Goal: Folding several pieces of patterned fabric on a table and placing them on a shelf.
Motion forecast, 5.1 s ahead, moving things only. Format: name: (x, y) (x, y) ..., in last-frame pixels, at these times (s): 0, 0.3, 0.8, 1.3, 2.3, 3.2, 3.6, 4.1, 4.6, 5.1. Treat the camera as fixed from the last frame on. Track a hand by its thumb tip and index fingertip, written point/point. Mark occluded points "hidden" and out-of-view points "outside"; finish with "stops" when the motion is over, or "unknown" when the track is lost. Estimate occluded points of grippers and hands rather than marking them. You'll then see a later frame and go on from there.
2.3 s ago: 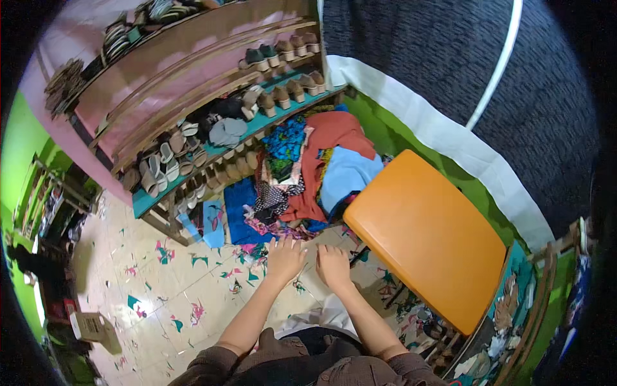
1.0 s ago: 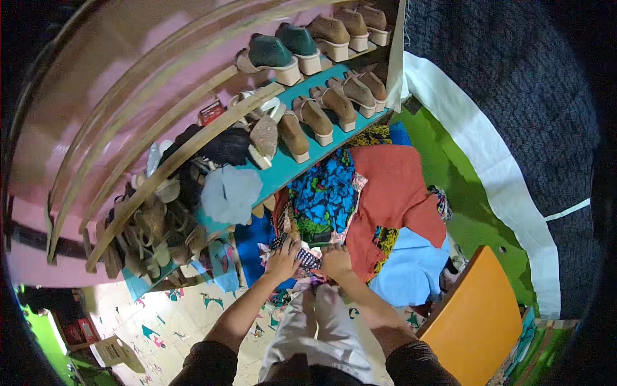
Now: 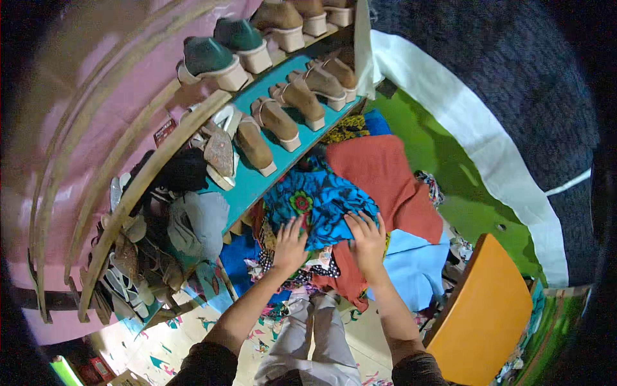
blue floral fabric with green border: (318, 206) (377, 223) (533, 299) (477, 320) (491, 317) (492, 328) (496, 329) (489, 326) (500, 335) (495, 342)
left hand: (304, 251)/(305, 229) (337, 257)/(347, 238) (520, 304)/(540, 298) (440, 355)/(454, 351) (454, 344)/(471, 336) (446, 366)/(465, 352) (459, 347)/(469, 336) (455, 345)/(466, 333) (475, 349)/(484, 343) (481, 356)/(489, 351)
right hand: (354, 233)/(348, 216) (419, 258)/(421, 240) (547, 321)/(556, 312) (453, 370)/(472, 357) (503, 338)/(511, 338) (483, 365)/(484, 362) (498, 367)/(495, 365) (475, 366)/(470, 366) (500, 367)/(498, 359) (496, 373)/(503, 369)

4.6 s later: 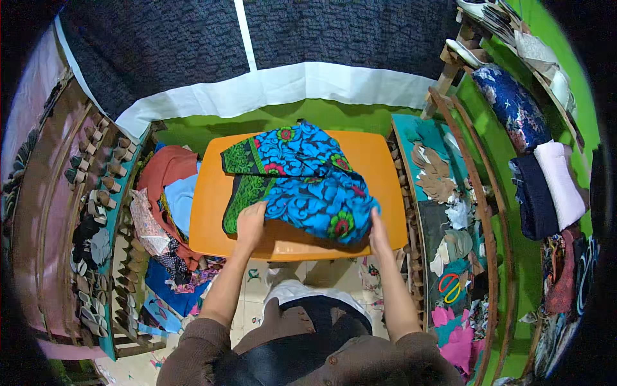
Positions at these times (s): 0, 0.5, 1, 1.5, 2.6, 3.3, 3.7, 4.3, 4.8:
blue floral fabric with green border: (297, 183) (292, 193) (288, 211) (247, 284) (296, 346) (277, 239) (280, 205) (287, 178) (290, 178)
left hand: (262, 213)/(266, 202) (261, 212)/(264, 202) (257, 246)/(260, 235) (219, 311)/(221, 302) (195, 303)/(199, 296) (192, 190)/(202, 166) (212, 151)/(222, 133) (248, 131)/(237, 114) (225, 161)/(229, 148)
right hand: (374, 209)/(369, 205) (363, 218)/(380, 208) (337, 266)/(335, 249) (333, 315)/(323, 305) (423, 303)/(421, 296) (392, 172)/(385, 161) (371, 133)/(366, 125) (328, 115)/(335, 98) (361, 143)/(352, 132)

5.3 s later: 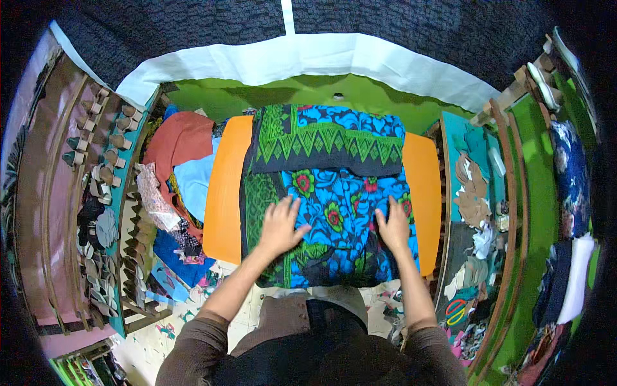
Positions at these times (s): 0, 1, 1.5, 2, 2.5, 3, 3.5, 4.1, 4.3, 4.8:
blue floral fabric with green border: (328, 193) (333, 198) (327, 197) (327, 196) (331, 200) (333, 207) (328, 205) (329, 209) (329, 211) (331, 206)
left hand: (307, 228)/(296, 200) (262, 275)/(265, 271) (297, 278)/(291, 254) (313, 272)/(320, 253) (305, 272)/(310, 254) (307, 278)/(311, 263) (343, 293)/(349, 280) (365, 312)/(366, 309) (364, 314)/(365, 312) (324, 279)/(334, 263)
right hand: (378, 212)/(393, 197) (353, 256)/(358, 244) (375, 250)/(386, 239) (410, 229)/(405, 226) (394, 259)/(390, 251) (413, 250)/(408, 246) (388, 266)/(386, 260) (385, 280)/(389, 265) (410, 275)/(413, 265) (422, 271)/(426, 261)

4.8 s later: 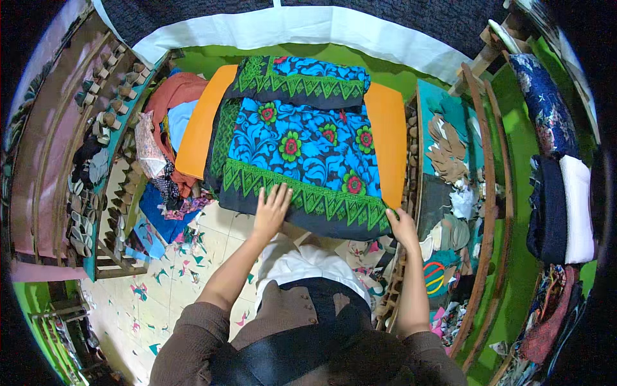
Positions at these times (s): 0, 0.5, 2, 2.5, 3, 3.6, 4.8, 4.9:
blue floral fabric with green border: (301, 145) (301, 142) (291, 131) (294, 134) stops
left hand: (283, 209)/(293, 190) (234, 186)/(228, 173) (216, 156)/(212, 156) (227, 173)/(225, 150) (265, 187)/(271, 169) (358, 224)/(368, 212) (320, 199)/(314, 188) (304, 180)/(301, 168)
right hand: (389, 214)/(395, 207) (416, 201)/(414, 196) (245, 163)/(250, 161) (252, 169)/(259, 152) (363, 201)/(375, 190) (382, 221)/(387, 214) (367, 196)/(372, 195) (359, 185)/(364, 184)

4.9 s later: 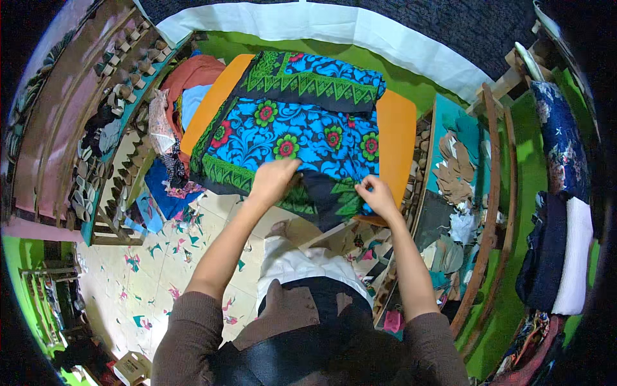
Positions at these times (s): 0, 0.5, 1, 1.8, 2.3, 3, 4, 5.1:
blue floral fabric with green border: (297, 135) (295, 135) (295, 135) (291, 136) (304, 117) (303, 120) (303, 115) (304, 122)
left hand: (299, 179)/(297, 166) (260, 206)/(274, 186) (225, 176)/(241, 167) (209, 158)/(222, 149) (248, 75)/(249, 63) (252, 129)/(252, 109) (260, 146)/(266, 133) (251, 149)/(256, 129)
right hand: (355, 191)/(361, 191) (339, 223)/(323, 205) (354, 211)/(336, 198) (364, 200)/(366, 192) (375, 109)/(375, 97) (364, 122)/(376, 112) (366, 173)/(368, 177) (384, 169)/(382, 156)

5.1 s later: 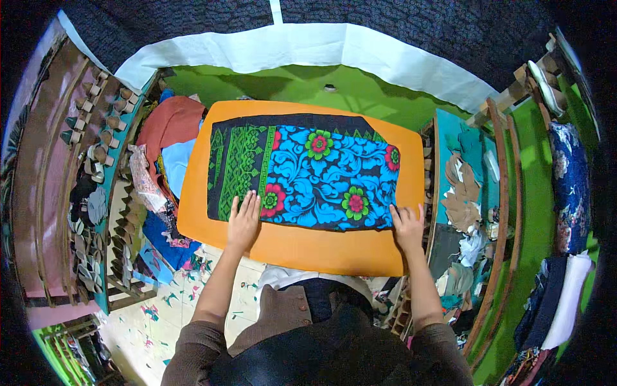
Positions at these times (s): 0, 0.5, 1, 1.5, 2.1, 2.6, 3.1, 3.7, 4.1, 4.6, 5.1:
blue floral fabric with green border: (305, 174) (300, 175) (300, 175) (300, 175) (300, 175) (298, 176) (298, 203) (298, 206) (296, 204) (304, 205) (304, 202)
left hand: (255, 217)/(255, 195) (287, 206)/(284, 185) (286, 195)/(283, 174) (278, 162)/(275, 143) (252, 153)/(250, 136) (268, 149)/(265, 130) (250, 174)/(255, 160) (235, 171)/(224, 164) (228, 169)/(222, 159) (304, 172)/(302, 152) (301, 161)/(303, 159)
right hand: (398, 220)/(394, 206) (323, 210)/(326, 191) (355, 196)/(361, 182) (317, 166)/(320, 149) (352, 161)/(356, 145) (349, 158)/(347, 134) (372, 178)/(364, 166) (375, 174)/(380, 164) (376, 170)/(385, 156) (315, 253)/(324, 251) (328, 232)/(342, 225)

